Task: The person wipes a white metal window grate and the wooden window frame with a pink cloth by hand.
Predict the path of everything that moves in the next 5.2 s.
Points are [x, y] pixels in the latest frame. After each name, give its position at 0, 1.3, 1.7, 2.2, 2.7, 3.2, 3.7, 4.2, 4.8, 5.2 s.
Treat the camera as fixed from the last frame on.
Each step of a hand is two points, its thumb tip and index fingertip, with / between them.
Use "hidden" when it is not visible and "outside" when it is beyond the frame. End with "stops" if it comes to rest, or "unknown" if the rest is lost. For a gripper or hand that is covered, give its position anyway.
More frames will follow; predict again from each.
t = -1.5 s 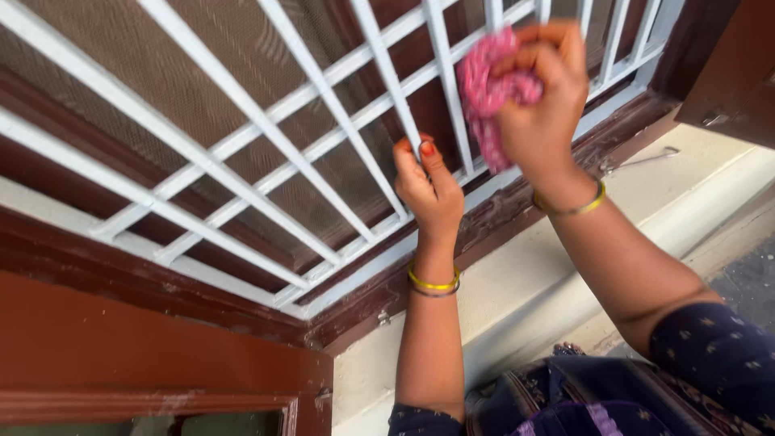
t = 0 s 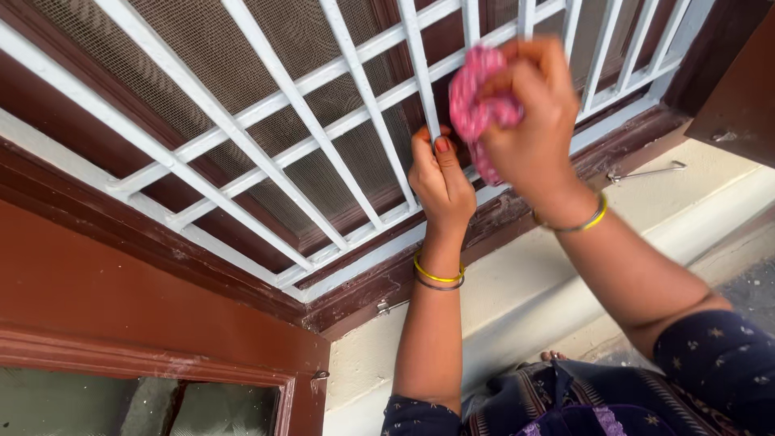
pink polka-dot cloth: [481, 103] [480, 137] [475, 103] [511, 151] [505, 91] [517, 82] [512, 125] [508, 160] [560, 55] [545, 118]
right hand: [491, 107]/[495, 98] [483, 151]/[487, 144] [485, 122]/[481, 108] [516, 167]/[515, 158] [508, 102]/[508, 94] [530, 94]/[515, 78] [513, 126]/[515, 123] [517, 171]/[508, 159] [572, 68]/[562, 50] [554, 122]/[543, 105]

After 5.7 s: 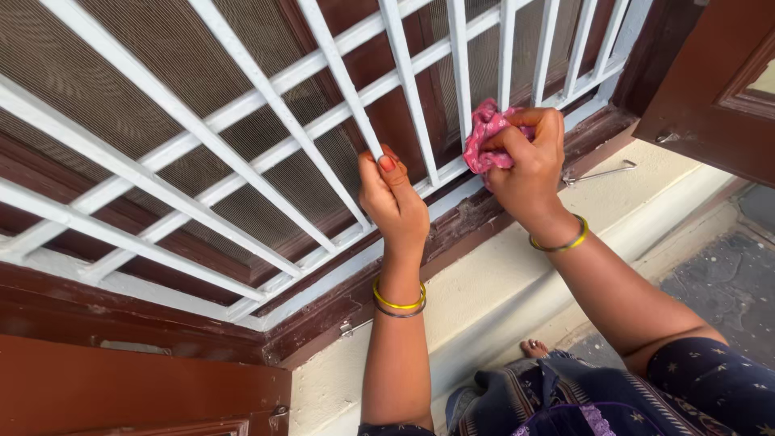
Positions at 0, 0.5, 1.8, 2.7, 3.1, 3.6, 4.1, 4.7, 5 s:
pink polka-dot cloth: [489, 137] [513, 80] [563, 51] [537, 112] [545, 40] [545, 46] [549, 102] [545, 116] [547, 41]
left hand: [386, 156]/[397, 157] [391, 160]/[402, 165] [382, 164]/[391, 167] [485, 104]/[444, 85] [467, 110]/[476, 115] [467, 115]/[476, 120] stops
right hand: [499, 147]/[495, 140] [510, 87]/[514, 65] [549, 68]/[576, 50] [544, 119]/[554, 103] [541, 36]/[565, 10] [538, 26]/[567, 11] [549, 96]/[563, 85] [546, 116]/[557, 107] [553, 42]/[566, 33]

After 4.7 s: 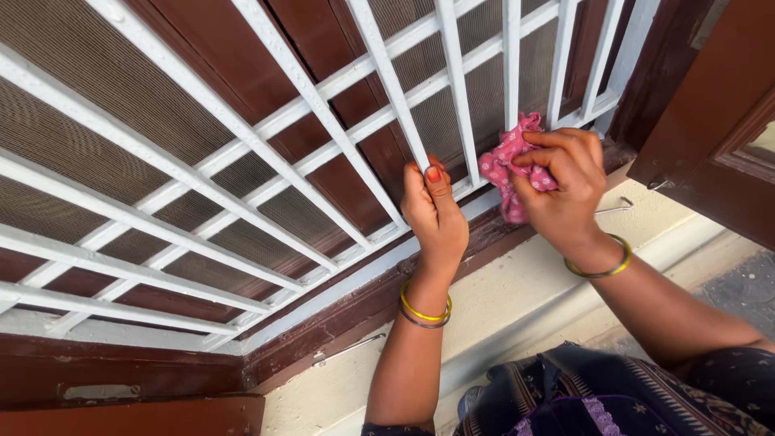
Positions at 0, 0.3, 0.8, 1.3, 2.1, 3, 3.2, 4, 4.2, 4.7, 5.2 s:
pink polka-dot cloth: [513, 167] [508, 102] [511, 134] [522, 173] [542, 139] [539, 145] [555, 88] [603, 59] [598, 64] [530, 168] [518, 156]
right hand: [515, 166]/[525, 160] [516, 102]/[526, 97] [515, 126]/[525, 127] [525, 164]/[532, 165] [550, 127]/[559, 129] [541, 124]/[566, 121] [562, 85]/[585, 70] [619, 63]/[637, 48] [626, 65]/[636, 47] [533, 149]/[553, 159] [508, 166]/[531, 137]

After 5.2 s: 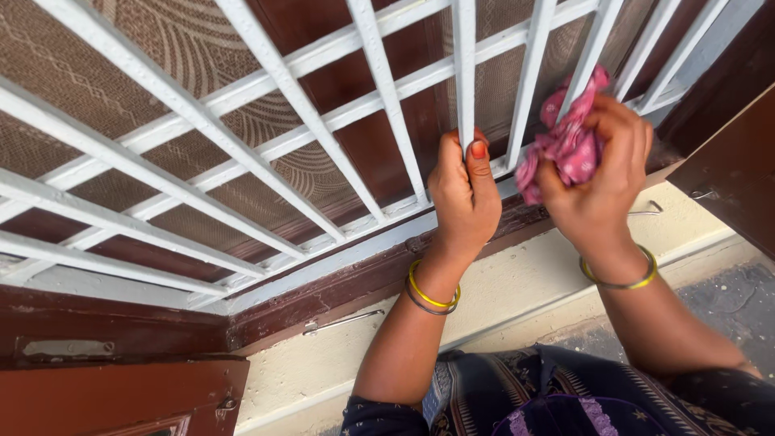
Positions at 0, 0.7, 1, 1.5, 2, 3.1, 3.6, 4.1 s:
pink polka-dot cloth: [564, 139] [426, 229] [569, 191] [539, 208] [528, 211] [453, 149] [457, 229] [399, 175]
left hand: [477, 142]/[482, 142] [481, 142]/[486, 142] [481, 141]/[487, 143] [478, 146]/[483, 148] [479, 194]/[440, 153] [316, 229]/[328, 226] [328, 230]/[326, 226] [326, 235]/[325, 222]
right hand: [549, 149]/[584, 119] [474, 259]/[469, 252] [590, 198]/[575, 182] [555, 228]/[540, 212] [546, 217]/[525, 193] [443, 167]/[442, 151] [446, 224]/[455, 210] [405, 177]/[419, 162]

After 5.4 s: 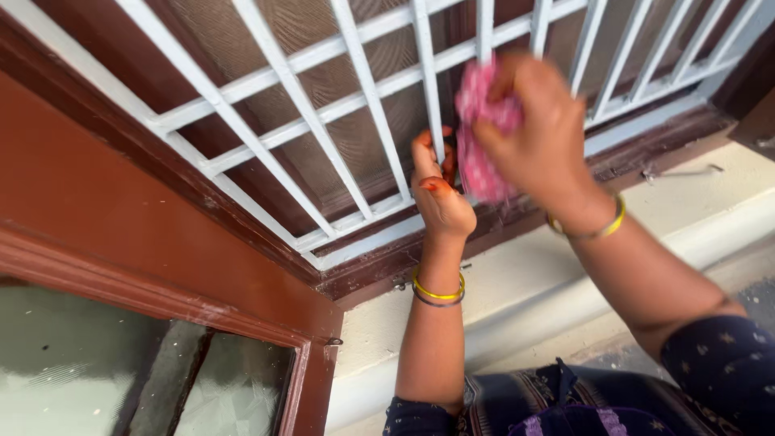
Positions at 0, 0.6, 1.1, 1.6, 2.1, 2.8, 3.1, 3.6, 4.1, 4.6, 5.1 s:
pink polka-dot cloth: [487, 127] [493, 146] [491, 183] [491, 157] [481, 126] [533, 72] [528, 152] [527, 119] [530, 86] [525, 138] [521, 163]
left hand: [419, 186]/[447, 129] [436, 169]/[448, 126] [440, 170]/[450, 128] [447, 166]/[457, 123] [447, 169]/[451, 124] [441, 165]/[451, 125] [445, 165]/[455, 123] [443, 163]/[452, 123] [438, 166]/[449, 127] stops
right hand: [484, 116]/[503, 99] [493, 133]/[513, 119] [489, 175]/[502, 163] [487, 149]/[509, 143] [480, 119]/[506, 113] [531, 72]/[551, 60] [523, 141]/[540, 135] [533, 94]/[556, 96] [525, 55]/[559, 57] [520, 119]/[543, 112] [515, 152]/[537, 147]

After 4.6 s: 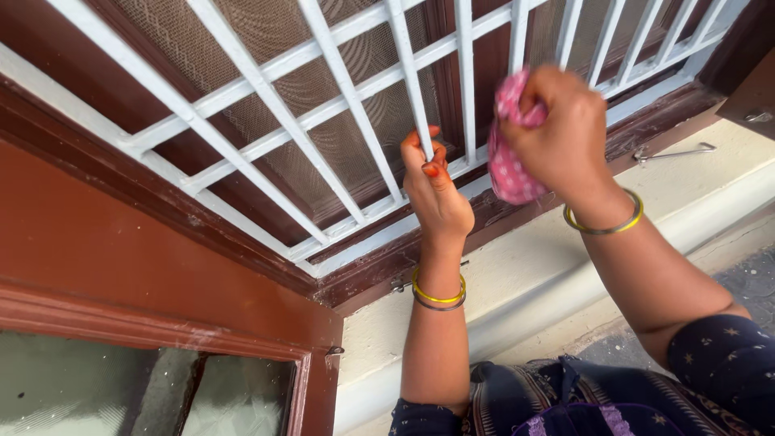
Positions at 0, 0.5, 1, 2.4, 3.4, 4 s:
pink polka-dot cloth: [513, 136] [511, 161] [553, 121] [552, 86] [570, 97] [572, 133]
left hand: [425, 167]/[436, 128] [424, 170]/[437, 131] [434, 158]/[435, 134] [431, 158]/[439, 136] [432, 152]/[445, 139] [430, 149]/[439, 136]
right hand: [508, 116]/[530, 109] [504, 149]/[527, 144] [558, 100]/[578, 85] [569, 78]/[585, 70] [578, 75]/[586, 67] [561, 106]/[580, 94]

